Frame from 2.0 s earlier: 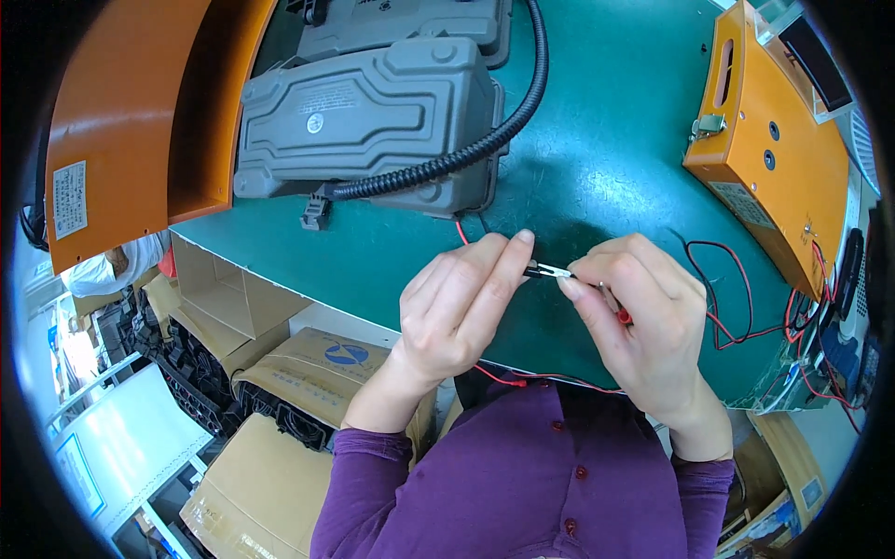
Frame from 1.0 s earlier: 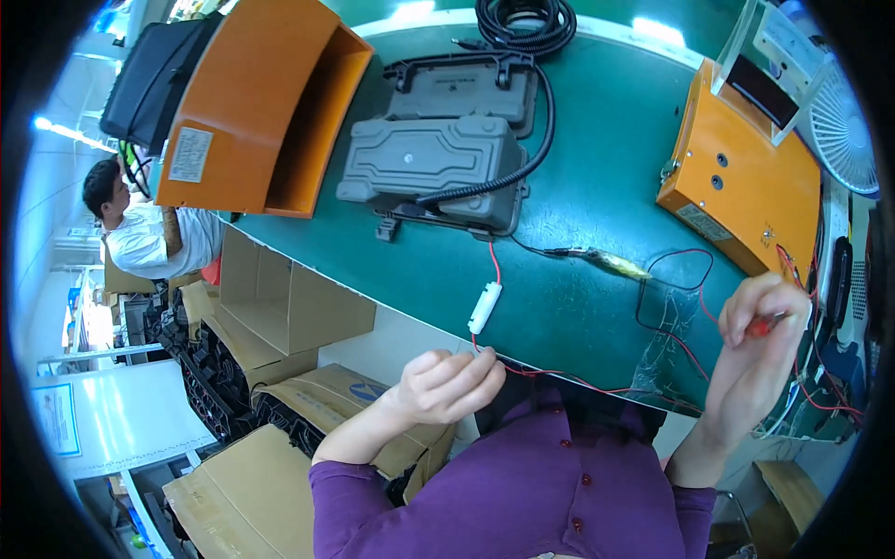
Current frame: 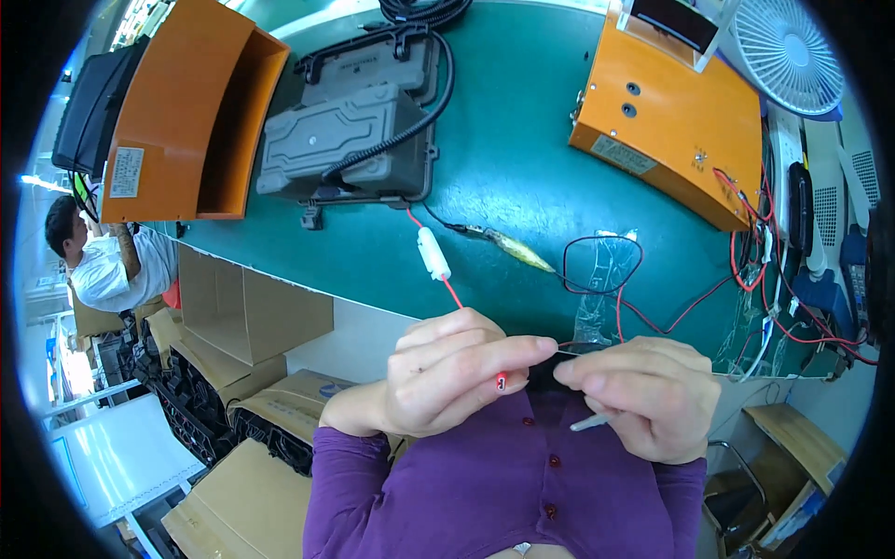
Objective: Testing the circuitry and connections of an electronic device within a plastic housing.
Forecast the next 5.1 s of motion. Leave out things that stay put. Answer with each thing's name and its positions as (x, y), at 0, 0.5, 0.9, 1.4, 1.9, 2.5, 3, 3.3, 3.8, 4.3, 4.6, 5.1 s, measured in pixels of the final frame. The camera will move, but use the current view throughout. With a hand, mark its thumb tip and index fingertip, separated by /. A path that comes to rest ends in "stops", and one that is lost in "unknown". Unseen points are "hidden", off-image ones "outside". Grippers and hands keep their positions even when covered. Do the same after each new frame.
gray plastic device housing: (347, 137) (347, 137) (347, 137) (347, 137) (347, 137) (347, 137) (353, 141) (393, 170) (380, 174) (412, 175) (398, 164) (407, 167)
red alligator clip test lead: (580, 358) (549, 377) (544, 395) (544, 386) (548, 387) (600, 343) (649, 316) stops
thin red lead with black plug: hidden hidden hidden hidden hidden (458, 337) (428, 310) (411, 294) (427, 254) (421, 256) hidden hidden
left hand: (529, 380)/(536, 345) (520, 366)/(523, 340) (510, 352)/(520, 320) (510, 337)/(524, 317) (506, 346)/(518, 317) (441, 357)/(445, 336) (468, 299)/(466, 292) (418, 325)/(411, 298) (426, 272)/(406, 254) (419, 263)/(410, 249) (394, 271)/(387, 251) (387, 261)/(386, 233)
right hand: (581, 390)/(589, 368) (534, 378)/(548, 353) (533, 388)/(552, 365) (546, 374)/(555, 358) (552, 386)/(563, 369) (582, 396)/(566, 343) (401, 182)/(349, 121) (444, 248)/(392, 180) (442, 243)/(430, 229) (447, 259)/(441, 243) (421, 260)/(407, 243) (713, 189)/(706, 179)

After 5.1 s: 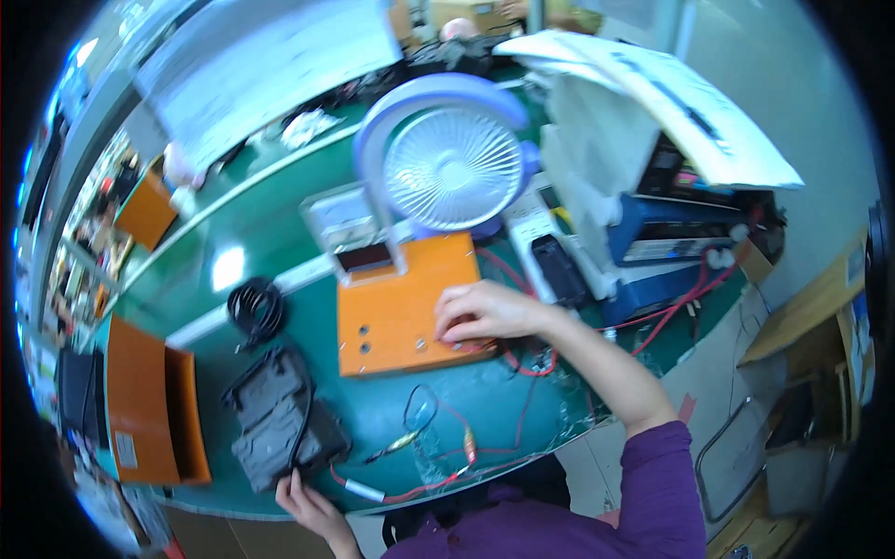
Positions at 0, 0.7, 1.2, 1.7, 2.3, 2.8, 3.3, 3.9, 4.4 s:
coiled black corrugated cable: (257, 307) (257, 307) (257, 307) (249, 315) (298, 295) (412, 284) (377, 300) (379, 291) (379, 291)
left hand: (303, 490)/(292, 474) (298, 496)/(289, 484) (337, 492)/(317, 474) (327, 488)/(320, 476) (310, 486)/(299, 492) (306, 486)/(296, 491) (268, 510)/(243, 503) (144, 532)/(143, 518) (154, 549)/(153, 536)
right hand: (446, 341)/(441, 337) (426, 346)/(432, 338) (484, 334)/(473, 309) (242, 345)/(232, 322) (266, 348)/(230, 324) (379, 327)/(377, 310) (344, 310)/(337, 301) (452, 329)/(456, 322) (433, 345)/(452, 332)

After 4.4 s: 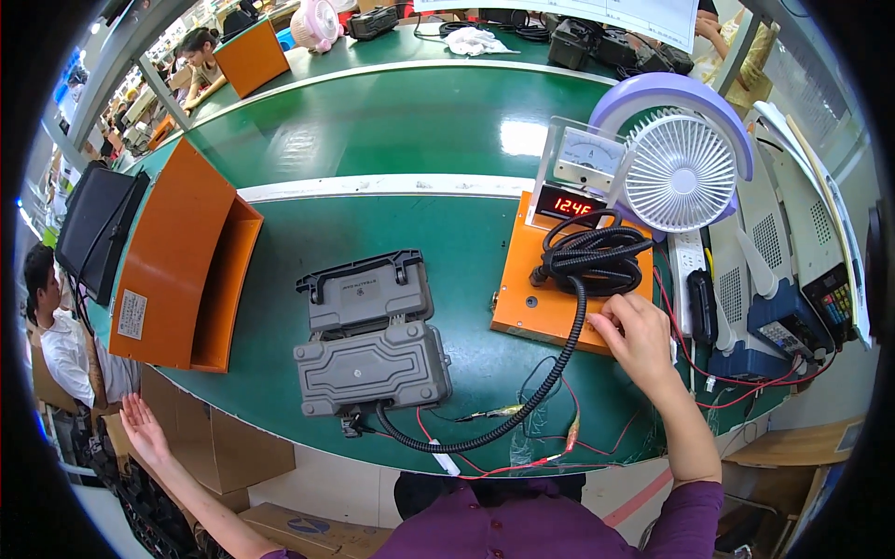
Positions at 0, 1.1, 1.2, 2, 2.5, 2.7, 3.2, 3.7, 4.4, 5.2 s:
yellow alligator clip test lead: (506, 411) (506, 411) (506, 411) (506, 411) (498, 420) (496, 423) (487, 431) (640, 386) hidden hidden
red alligator clip test lead: (572, 433) (572, 433) (572, 433) (572, 433) (572, 433) (572, 433) (572, 433) (572, 433) (597, 433) hidden
coiled black corrugated cable: (594, 256) (594, 256) (576, 252) (422, 273) (449, 264) (449, 264) (449, 264) (449, 264) (449, 264) (375, 345)
left hand: (120, 412)/(124, 396) (127, 440)/(125, 422) (127, 449)/(122, 430) (209, 448)/(215, 433) (444, 431)/(450, 414) (441, 430)/(449, 416) (435, 434)/(448, 422) (526, 466)/(536, 440) (463, 492)/(482, 473) (337, 288)/(333, 270)
right hand: (591, 326)/(614, 322) (598, 338)/(600, 302) (555, 302)/(564, 272) (448, 338)/(420, 316) (494, 421)/(495, 411) (484, 422)/(491, 415) (479, 438)/(494, 432) (679, 351)/(663, 360) (587, 439)/(589, 429) (389, 412)/(328, 417)

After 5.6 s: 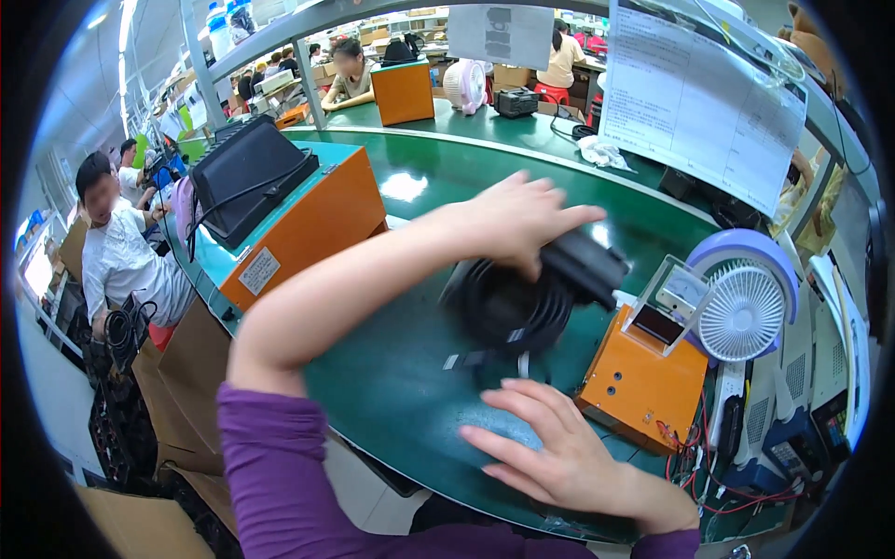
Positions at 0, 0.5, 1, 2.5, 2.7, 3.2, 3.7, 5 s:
gray plastic device housing: (545, 273) (549, 178) (568, 197) stops
gray plastic device housing: (129, 321) (129, 321) (164, 343) (462, 336) (468, 333) (482, 350) stops
yellow alligator clip test lead: hidden hidden hidden (582, 484) (587, 486) (602, 490) (611, 496) (576, 490)
red alligator clip test lead: hidden hidden hidden (563, 491) (572, 492) (595, 493) (612, 492) (589, 483)
coiled black corrugated cable: (510, 300) (554, 230) (569, 222) stops
coiled black corrugated cable: (122, 335) (122, 335) (149, 364) (388, 321) (407, 324) (424, 366) stops
thin red lead with black plug: (427, 459) (427, 459) (427, 459) (427, 459) (427, 459) (427, 459) (474, 543) hidden
left hand: (523, 271)/(584, 215) (494, 310)/(490, 268) (150, 369)/(152, 405) (369, 321)/(379, 318) (395, 314)/(399, 296) (502, 508)/(522, 494) (442, 546)/(454, 537) (455, 470)/(472, 465)
right hand: (494, 469)/(462, 430) (561, 493)/(550, 473) (578, 474)/(575, 461) (575, 527)/(580, 503) (567, 497)/(568, 480) (587, 495)/(597, 484) (596, 509)/(602, 483) (578, 493)/(571, 478)

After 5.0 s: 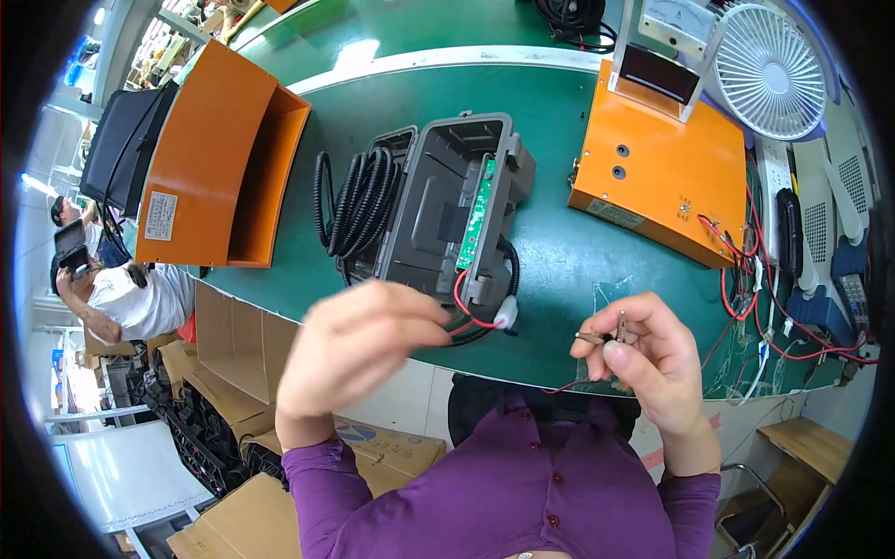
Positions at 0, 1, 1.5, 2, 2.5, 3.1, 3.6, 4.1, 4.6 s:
gray plastic device housing: (450, 210) (447, 232) (450, 223) stops
yellow alligator clip test lead: (604, 344) (517, 148) (550, 233) (619, 333) (591, 370) (566, 377) (562, 367) (594, 331) (606, 369)
red alligator clip test lead: (622, 330) (544, 156) (583, 224) (632, 276) (648, 375) (630, 388) (628, 386) (638, 346) (673, 337)
left hand: (418, 338)/(437, 326) (468, 184)/(490, 160) (454, 353)/(470, 337) (453, 332)/(472, 304) (499, 358)/(530, 328) (518, 361)/(540, 334) (503, 350)/(533, 326) (492, 403)/(526, 383) (521, 429)/(533, 412)
right hand: (610, 348)/(595, 321) (514, 149)/(518, 143) (562, 237)/(542, 233) (619, 281)/(572, 281) (579, 375)/(588, 347) (562, 386)/(586, 367) (562, 382)/(591, 367) (583, 339)/(593, 327) (654, 338)/(635, 310)

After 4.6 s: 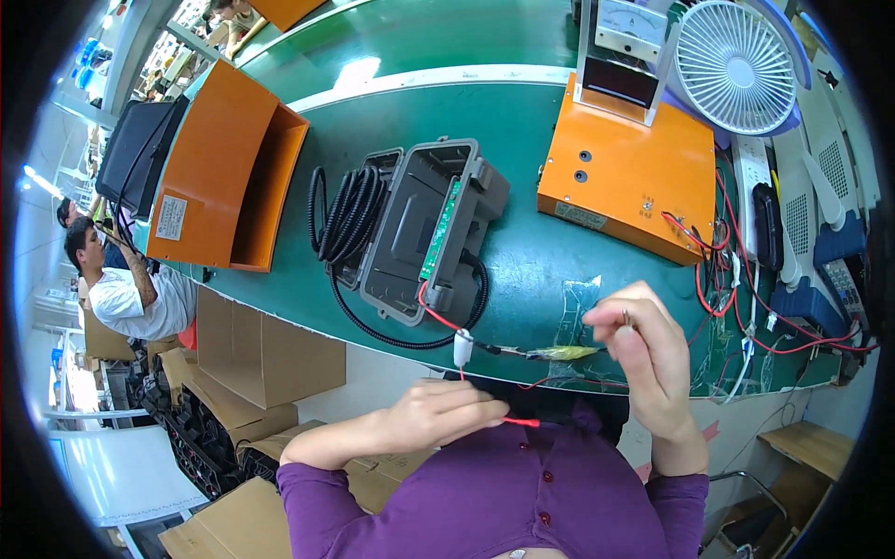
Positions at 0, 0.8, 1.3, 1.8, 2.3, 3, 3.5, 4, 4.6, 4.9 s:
red alligator clip test lead: (626, 321) (561, 400) (526, 420) (520, 421) (518, 431) (518, 415) (583, 298) (554, 380) (548, 401) (552, 391)
left hand: (497, 422)/(508, 404) (483, 395)/(514, 400) (488, 414)/(502, 413) (485, 420)/(481, 429) (475, 419)/(462, 436) (496, 410)/(493, 429) (452, 394)/(453, 371) (392, 373)/(394, 351) (494, 388)/(490, 382) (390, 387)/(383, 383)
right hand: (610, 325)/(591, 299) (553, 399)/(567, 370) (529, 420)/(538, 393) (550, 407)/(544, 396) (547, 414)/(543, 403) (544, 407)/(538, 387) (590, 314)/(589, 296) (603, 338)/(602, 310) (614, 412)/(604, 401) (626, 418)/(625, 390)

